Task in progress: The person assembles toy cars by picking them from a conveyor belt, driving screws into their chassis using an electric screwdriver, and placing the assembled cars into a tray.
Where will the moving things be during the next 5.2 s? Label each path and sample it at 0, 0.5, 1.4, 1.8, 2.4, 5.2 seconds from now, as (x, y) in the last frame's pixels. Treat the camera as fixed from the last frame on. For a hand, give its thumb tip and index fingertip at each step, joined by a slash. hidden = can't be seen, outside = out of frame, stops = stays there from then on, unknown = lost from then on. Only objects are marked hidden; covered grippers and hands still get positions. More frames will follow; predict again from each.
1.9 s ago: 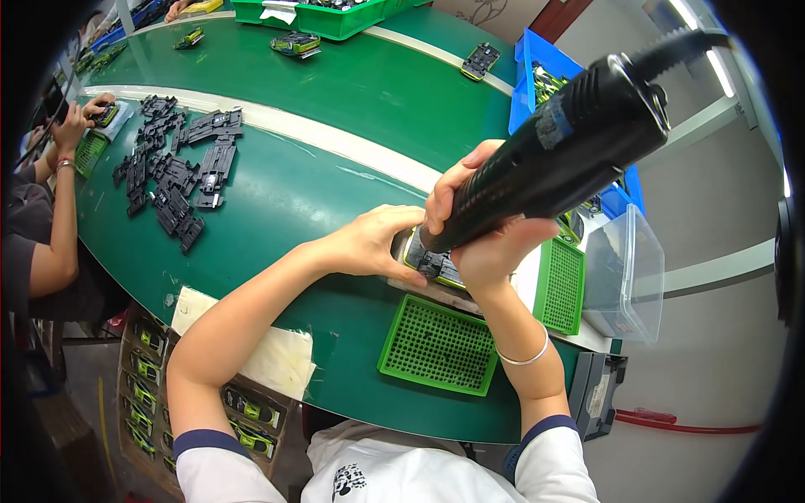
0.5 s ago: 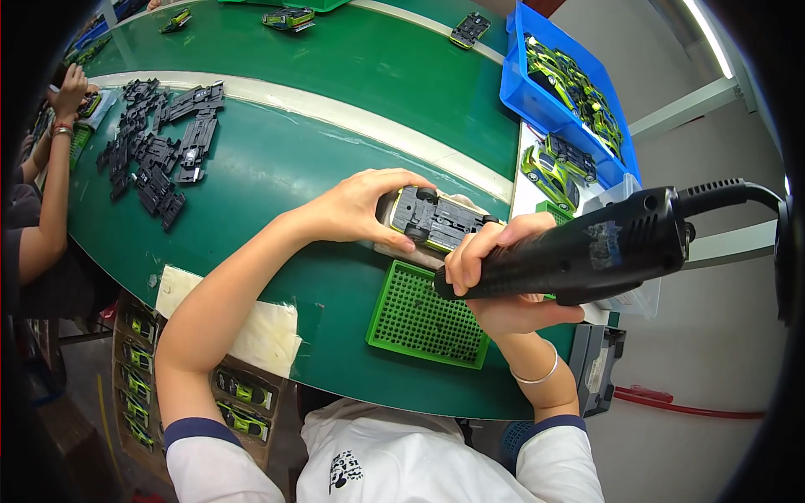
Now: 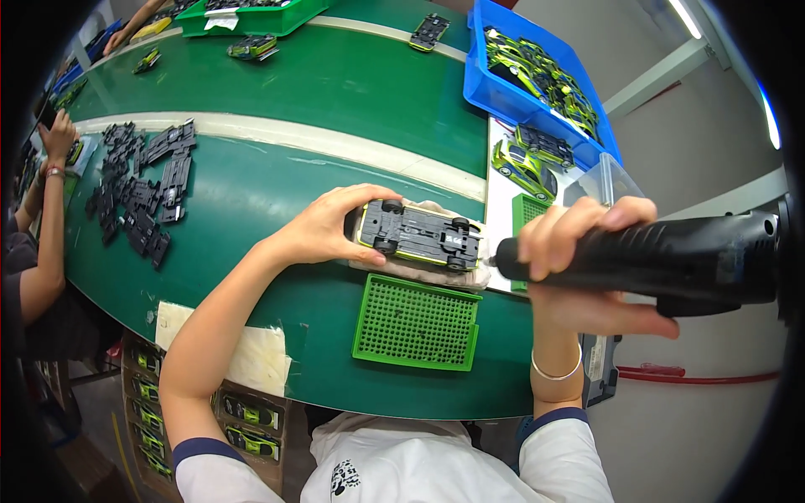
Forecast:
black electric screwdriver: (642, 260) (600, 207) (715, 283) (714, 275) (710, 255) (694, 234)
lime green toy car: (420, 235) (417, 241) (446, 229) (258, 52) (360, 102) hidden
left hand: (382, 264)/(400, 199) (380, 267)/(395, 205) (415, 252)/(417, 178) (256, 82)/(272, 31) (363, 120)/(399, 58) (162, 389)/(148, 392)
right hand: (667, 347)/(600, 217) (620, 265)/(536, 191) (744, 374)/(754, 276) (749, 323)/(744, 295) (761, 311)/(753, 257) (747, 273)/(740, 232)

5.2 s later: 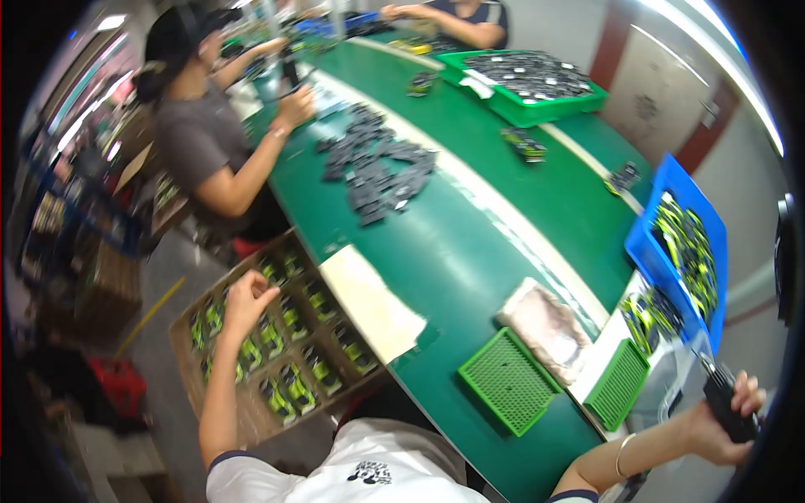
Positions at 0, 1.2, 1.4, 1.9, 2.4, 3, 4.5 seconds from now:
black electric screwdriver: (727, 402) (723, 394) (717, 400) (649, 367) (622, 358) (659, 276) (608, 337)
lime green toy car: (523, 145) (571, 330) (567, 339) (559, 336) (547, 320) stops
left hand: (281, 295)/(267, 288) (541, 338)/(556, 316) (537, 352)/(552, 333) (532, 346)/(561, 316) (509, 330)/(547, 293) stops

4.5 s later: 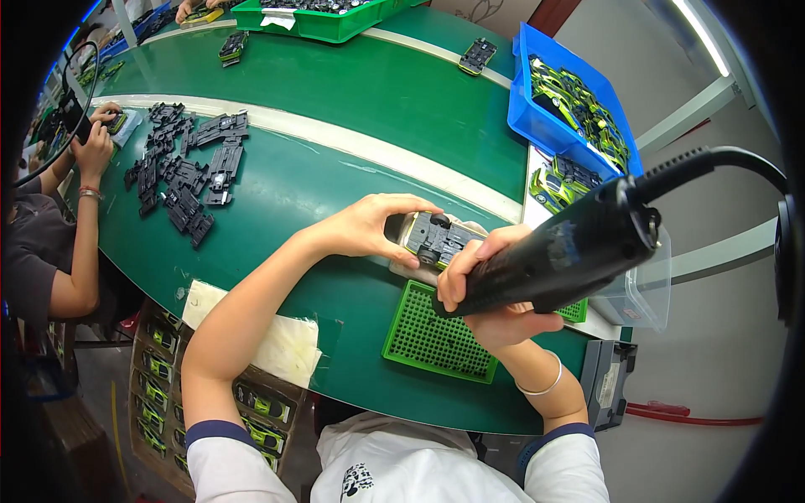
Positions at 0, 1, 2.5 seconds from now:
black electric screwdriver: (553, 255) (642, 243) (725, 294)
lime green toy car: (447, 244) (467, 261) (441, 166)
left hand: (415, 270)/(439, 214) (447, 283)/(484, 257) (404, 180)/(422, 116)
right hand: (571, 336)/(483, 246) (646, 309)/(579, 220) (755, 353)/(755, 302)

